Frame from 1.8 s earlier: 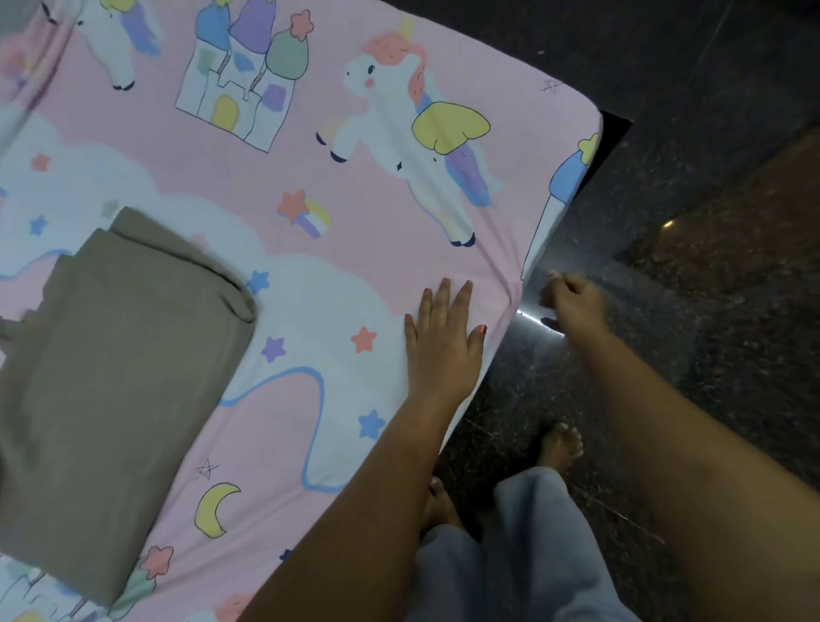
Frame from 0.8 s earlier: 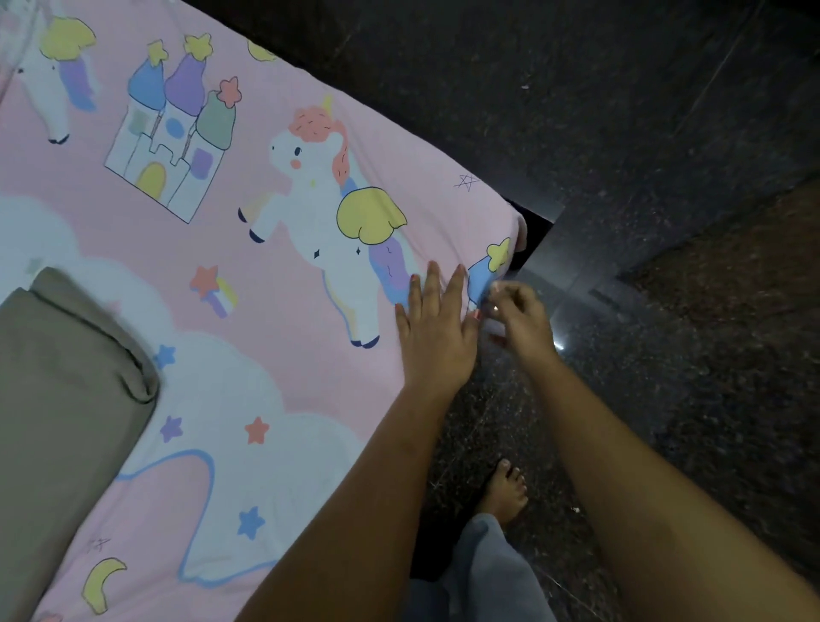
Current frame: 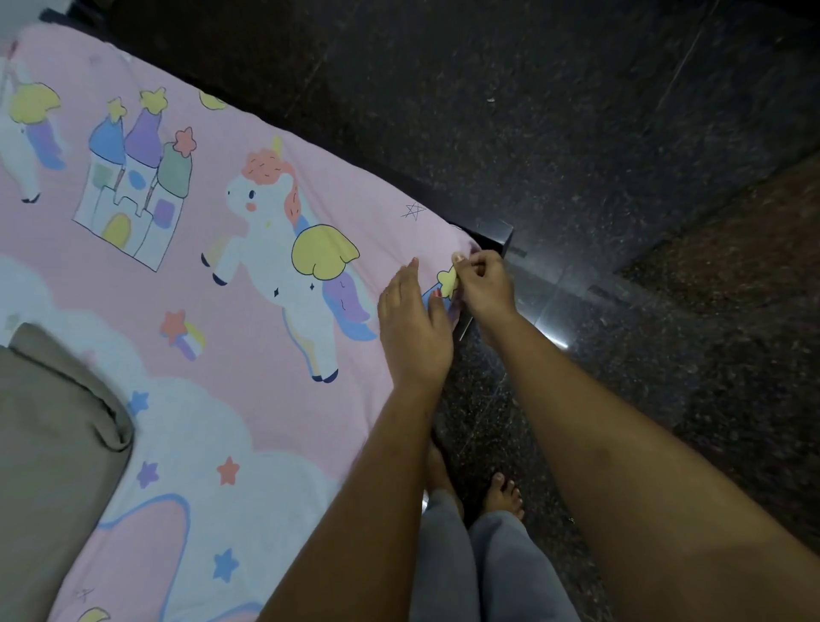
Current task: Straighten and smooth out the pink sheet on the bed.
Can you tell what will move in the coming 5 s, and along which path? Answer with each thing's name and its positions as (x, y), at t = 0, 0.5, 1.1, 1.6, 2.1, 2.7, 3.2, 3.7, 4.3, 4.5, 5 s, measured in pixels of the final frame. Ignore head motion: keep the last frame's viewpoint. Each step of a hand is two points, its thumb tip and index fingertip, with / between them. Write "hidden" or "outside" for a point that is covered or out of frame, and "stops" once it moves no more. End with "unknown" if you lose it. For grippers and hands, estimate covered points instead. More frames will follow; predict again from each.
pink unicorn-print bed sheet: (205, 321) (199, 305) (189, 284) (216, 268) (218, 271) (221, 276) (214, 274) (150, 268) (128, 295) (142, 266) (93, 261)
left hand: (432, 288)/(413, 259) (412, 253)/(409, 269) (452, 264)/(453, 225) (461, 234)/(456, 239) (460, 241)/(454, 241) (460, 238)/(452, 234) (457, 241)/(451, 232) (358, 231)/(338, 203) (287, 239)/(254, 240) (304, 191)/(269, 220) (292, 172)/(265, 212)
right hand: (454, 251)/(460, 264) (476, 247)/(478, 257) (487, 244)/(487, 254) (461, 260)/(450, 255) (477, 270)/(474, 276) (462, 264)/(450, 269) (468, 269)/(449, 269) (514, 258)/(517, 265) (330, 235)/(317, 234) (349, 184)/(333, 180) (286, 167)/(249, 171)

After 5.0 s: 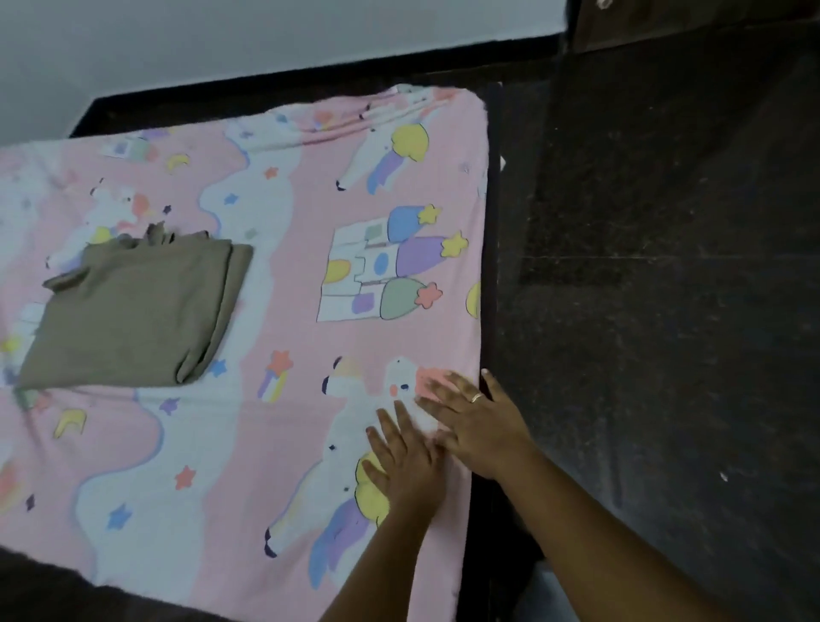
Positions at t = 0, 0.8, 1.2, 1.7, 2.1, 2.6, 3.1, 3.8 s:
pink unicorn-print bed sheet: (263, 340) (284, 248) (296, 213) (305, 180) (299, 192) (309, 171) (322, 162) (319, 166)
left hand: (433, 423)/(392, 405) (446, 229)/(419, 225) (443, 187)/(421, 190) (447, 119)/(416, 138) (441, 128)/(420, 126) (430, 103)/(410, 108) (423, 91)/(406, 96) (453, 86)/(425, 108)
right hand: (429, 423)/(414, 383) (453, 169)/(455, 142) (436, 154)/(425, 150) (427, 132)/(408, 123) (402, 106)/(398, 95) (419, 65)/(420, 76) (421, 69)/(419, 79) (460, 111)/(462, 124)

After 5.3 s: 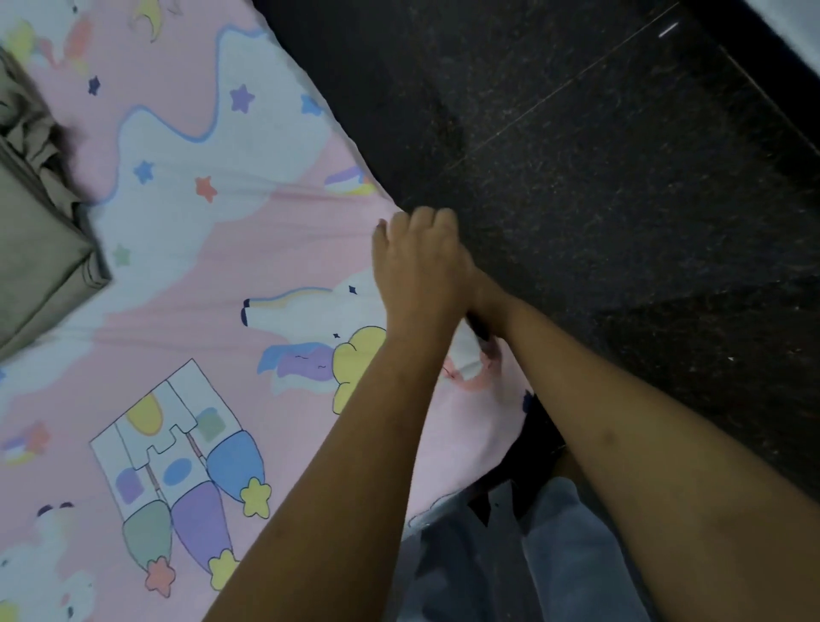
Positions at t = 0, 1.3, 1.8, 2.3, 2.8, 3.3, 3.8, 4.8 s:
pink unicorn-print bed sheet: (205, 282) (149, 255) (140, 241) (156, 235) (154, 168) (155, 127) (135, 87) (165, 159)
left hand: (448, 238)/(447, 239) (353, 151)/(287, 145) (333, 103)/(272, 98) (305, 77)/(264, 83) (274, 26)/(222, 27) (264, 6)/outside outside outside
right hand: (435, 266)/(429, 270) (390, 163)/(399, 165) (265, 34)/(278, 72) (312, 48)/(325, 67) outside outside outside outside

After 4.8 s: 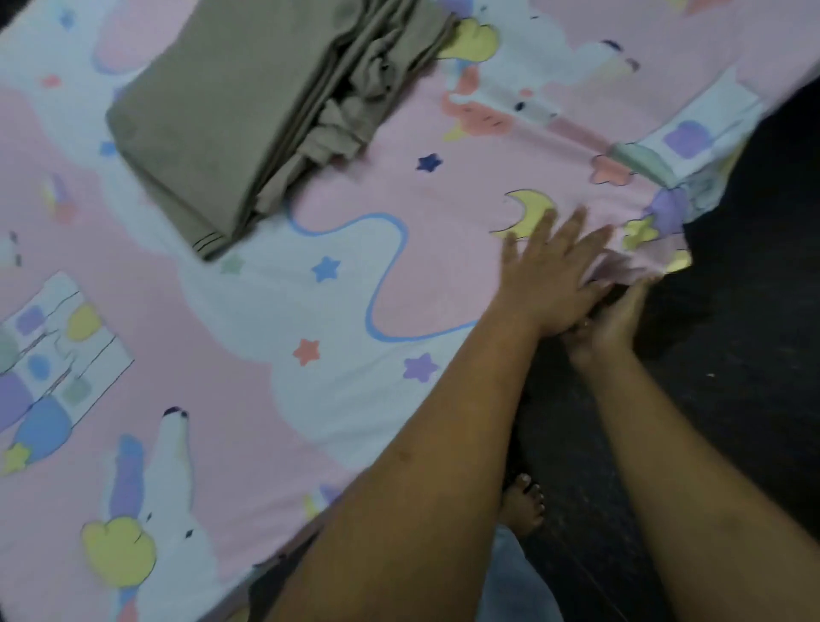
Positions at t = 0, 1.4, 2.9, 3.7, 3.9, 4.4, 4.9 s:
pink unicorn-print bed sheet: (320, 269) (251, 391) (345, 269) (483, 102) (492, 77) (565, 4) outside
left hand: (606, 282)/(604, 223) (224, 578)/(224, 566) (469, 385)/(445, 359) (660, 143)/(644, 149) (673, 151)/(657, 144) (765, 83)/(724, 93) outside
right hand: (647, 264)/(603, 263) (357, 474)/(368, 459) (552, 310)/(548, 309) (763, 148)/(749, 168) (753, 157)/(742, 169) outside/(811, 34) outside

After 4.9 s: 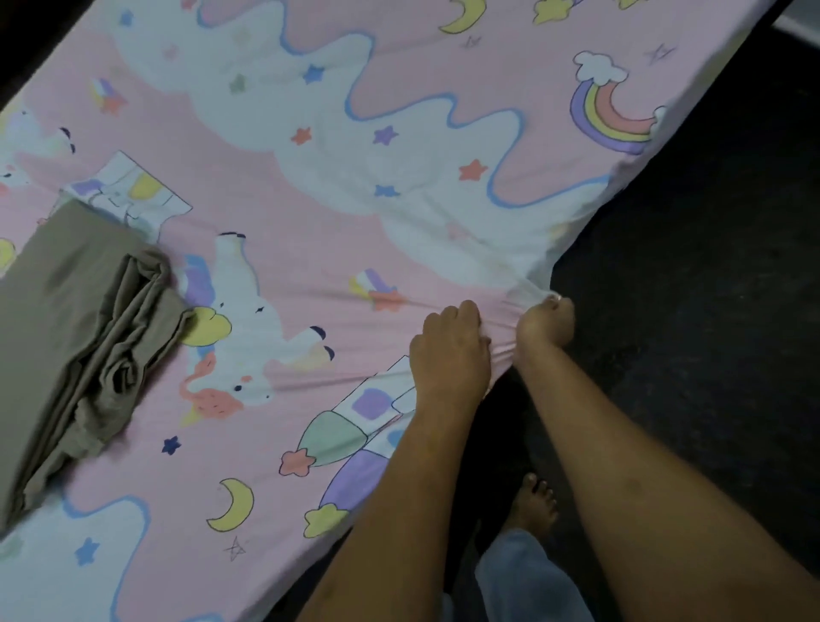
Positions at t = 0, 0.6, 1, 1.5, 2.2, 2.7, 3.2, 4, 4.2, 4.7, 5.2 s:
pink unicorn-print bed sheet: (320, 244) (353, 193) (354, 184) (363, 167) (394, 117) (456, 36) outside outside outside (548, 71) (544, 89)
left hand: (482, 331)/(469, 318) (506, 292)/(504, 237) (518, 293)/(509, 229) (543, 258)/(547, 197) (592, 196)/(592, 139) (665, 108)/(666, 49) (731, 40)/outside (738, 24)/outside (719, 40)/outside (734, 30)/outside (718, 68)/(747, 11)
right hand: (559, 300)/(546, 303) (579, 208)/(538, 237) (580, 224)/(569, 223) (596, 225)/(598, 227) (712, 120)/(695, 131) (709, 115)/(688, 141) (785, 22)/(760, 44) (735, 11)/outside (728, 21)/(737, 18) (755, 12)/(739, 5) (761, 25)/(741, 27)

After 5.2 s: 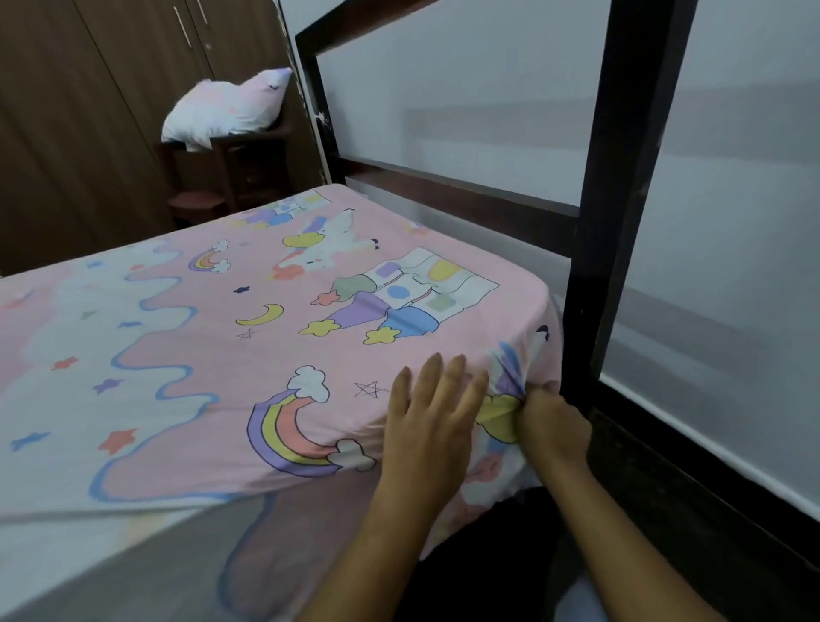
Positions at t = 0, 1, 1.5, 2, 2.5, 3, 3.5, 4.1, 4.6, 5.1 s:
pink unicorn-print bed sheet: (243, 385) (233, 374) (271, 353) (238, 375) (239, 392) (241, 401) (172, 420) outside outside outside
left hand: (457, 425)/(470, 375) (475, 379)/(475, 340) (510, 423)/(518, 376) (495, 470)/(514, 423) (484, 478)/(511, 424) (494, 501)/(510, 440) (459, 525)/(470, 458) outside outside outside
right hand: (536, 398)/(529, 395) (555, 360)/(553, 360) (555, 388)/(552, 395) (505, 415)/(549, 397) (540, 418)/(538, 423) (518, 425)/(533, 406) (566, 429)/(562, 441) outside outside outside

